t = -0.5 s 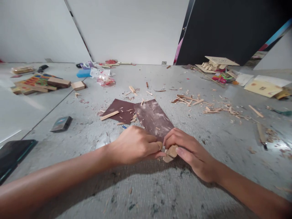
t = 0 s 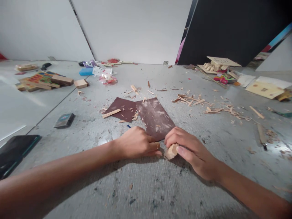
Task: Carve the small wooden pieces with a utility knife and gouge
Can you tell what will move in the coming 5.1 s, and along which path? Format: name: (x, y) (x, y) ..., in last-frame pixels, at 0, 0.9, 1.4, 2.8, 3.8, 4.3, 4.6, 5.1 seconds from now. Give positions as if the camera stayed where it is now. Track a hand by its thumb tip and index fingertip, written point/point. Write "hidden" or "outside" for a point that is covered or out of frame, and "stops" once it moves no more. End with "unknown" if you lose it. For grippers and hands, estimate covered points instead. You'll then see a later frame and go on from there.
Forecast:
small carved wooden block: (172, 152) (172, 152) (172, 152) (174, 151) (175, 146) (175, 146) (175, 146) (179, 143)
blue-handled utility knife: (148, 142) (147, 142) (149, 142) (149, 143) (149, 138) (151, 139) (151, 138) (153, 120)
left hand: (163, 155)/(150, 150) (167, 154)/(153, 149) (167, 155)/(153, 150) (168, 154)/(154, 148) (167, 149)/(156, 144) (168, 151)/(155, 145) (167, 151)/(156, 146) (156, 121)/(160, 126)
right hand: (176, 145)/(170, 154) (176, 147)/(169, 154) (176, 146)/(169, 154) (180, 143)/(172, 149) (181, 142)/(174, 145) (181, 142)/(175, 146) (181, 142)/(175, 145) (177, 147)/(171, 123)

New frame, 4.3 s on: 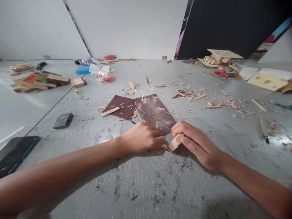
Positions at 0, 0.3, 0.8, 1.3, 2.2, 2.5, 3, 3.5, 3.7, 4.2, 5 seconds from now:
small carved wooden block: (176, 142) (176, 142) (180, 139) (183, 140) (181, 147) (182, 147) (183, 144) (183, 141) (182, 142) (183, 150) (186, 150)
blue-handled utility knife: (151, 136) (151, 135) (152, 116) (159, 130) (159, 144) (159, 142) (157, 137) (154, 127) (154, 135) (164, 150) (162, 144)
left hand: (169, 147)/(156, 142) (168, 147)/(156, 142) (156, 118)/(160, 122) (159, 130)/(160, 134) (172, 145)/(161, 154) (171, 144)/(161, 154) (167, 132)/(156, 145) (163, 121)/(157, 136) (167, 132)/(160, 145) (174, 154)/(163, 162) (173, 145)/(158, 155)
right hand: (182, 138)/(175, 142) (182, 138)/(175, 141) (178, 143)/(172, 119) (176, 138)/(172, 135) (178, 148)/(171, 145) (179, 147)/(172, 144) (179, 141)/(173, 137) (180, 137)/(174, 131) (181, 138)/(173, 133) (185, 144)/(182, 151) (185, 140)/(183, 147)

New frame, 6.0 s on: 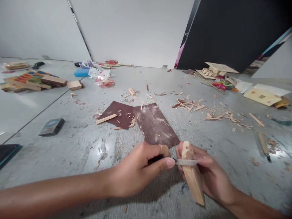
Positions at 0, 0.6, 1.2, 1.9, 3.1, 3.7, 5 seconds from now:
small carved wooden block: (192, 172) (190, 175) (197, 174) (186, 169) (182, 159) (176, 152) (175, 156)
blue-handled utility knife: (161, 159) (163, 165) (139, 123) (158, 159) (145, 137) (156, 157) (155, 160)
left hand: (174, 161)/(159, 173) (177, 172)/(158, 180) (147, 118)/(139, 132) (169, 161)/(156, 172) (156, 134)/(143, 147) (166, 157)/(157, 172) (167, 160)/(150, 174)
right hand: (191, 153)/(181, 156) (190, 162)/(185, 168) (193, 160)/(189, 166) (187, 157)/(176, 148) (184, 157)/(174, 152) (177, 161)/(167, 142) (174, 168)/(169, 139)

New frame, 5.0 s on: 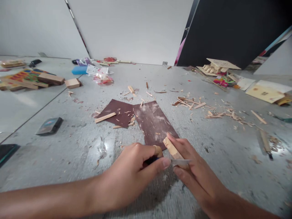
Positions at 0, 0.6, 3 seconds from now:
small carved wooden block: (176, 156) (177, 162) hidden
blue-handled utility knife: (155, 160) (127, 116) (155, 159)
left hand: (168, 160)/(150, 175) (144, 116)/(135, 131) (171, 158)/(157, 172)

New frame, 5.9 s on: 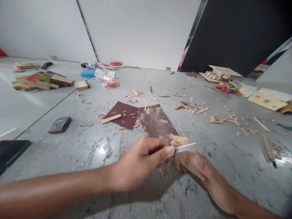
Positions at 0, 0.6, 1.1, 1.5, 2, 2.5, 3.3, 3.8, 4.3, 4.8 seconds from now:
small carved wooden block: (188, 157) (186, 162) (191, 178) (185, 158) (170, 158) (171, 156) (173, 154) (176, 172) (170, 176) (172, 169)
blue-handled utility knife: (162, 151) (163, 157) (141, 126) (155, 131) (148, 125) (153, 137) (158, 142) stops
left hand: (176, 148)/(167, 167) (179, 156)/(168, 172) (153, 123)/(146, 137) (158, 132)/(156, 136) (148, 126)/(145, 130) (157, 137)/(156, 139) (158, 146)/(159, 142) stops
right hand: (190, 152)/(169, 145) (188, 163)/(178, 176) (207, 184)/(166, 159) (188, 148)/(176, 148) (180, 156)/(173, 145) (184, 153)/(179, 136) (182, 153)/(173, 144) (180, 157)/(171, 147) (176, 181)/(166, 162) (175, 184)/(167, 151)

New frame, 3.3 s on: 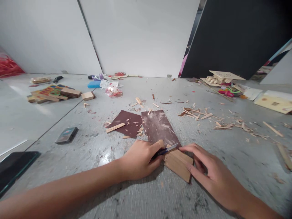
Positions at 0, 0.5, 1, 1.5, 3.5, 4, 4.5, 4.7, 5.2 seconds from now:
small carved wooden block: (178, 164) (183, 185) (177, 189) (178, 181) (176, 179) (163, 174) (167, 178) (166, 179) (171, 183)
blue-handled utility knife: (162, 151) (161, 152) (161, 153) (160, 153) (145, 145) stops
wooden-handled gouge: (285, 157) (285, 157) (285, 157) (285, 157) hidden hidden hidden (213, 163) (205, 161)
left hand: (163, 156)/(164, 151) (161, 156)/(163, 150) (162, 156)/(163, 150) (162, 156)/(163, 150) (172, 203)/(175, 162) (164, 195)/(167, 156) (168, 201)/(167, 162) (166, 199)/(166, 165) (167, 201)/(171, 173)
right hand: (188, 163)/(178, 152) (186, 168)/(176, 156) (183, 195)/(172, 173) (183, 198)/(172, 161) unknown

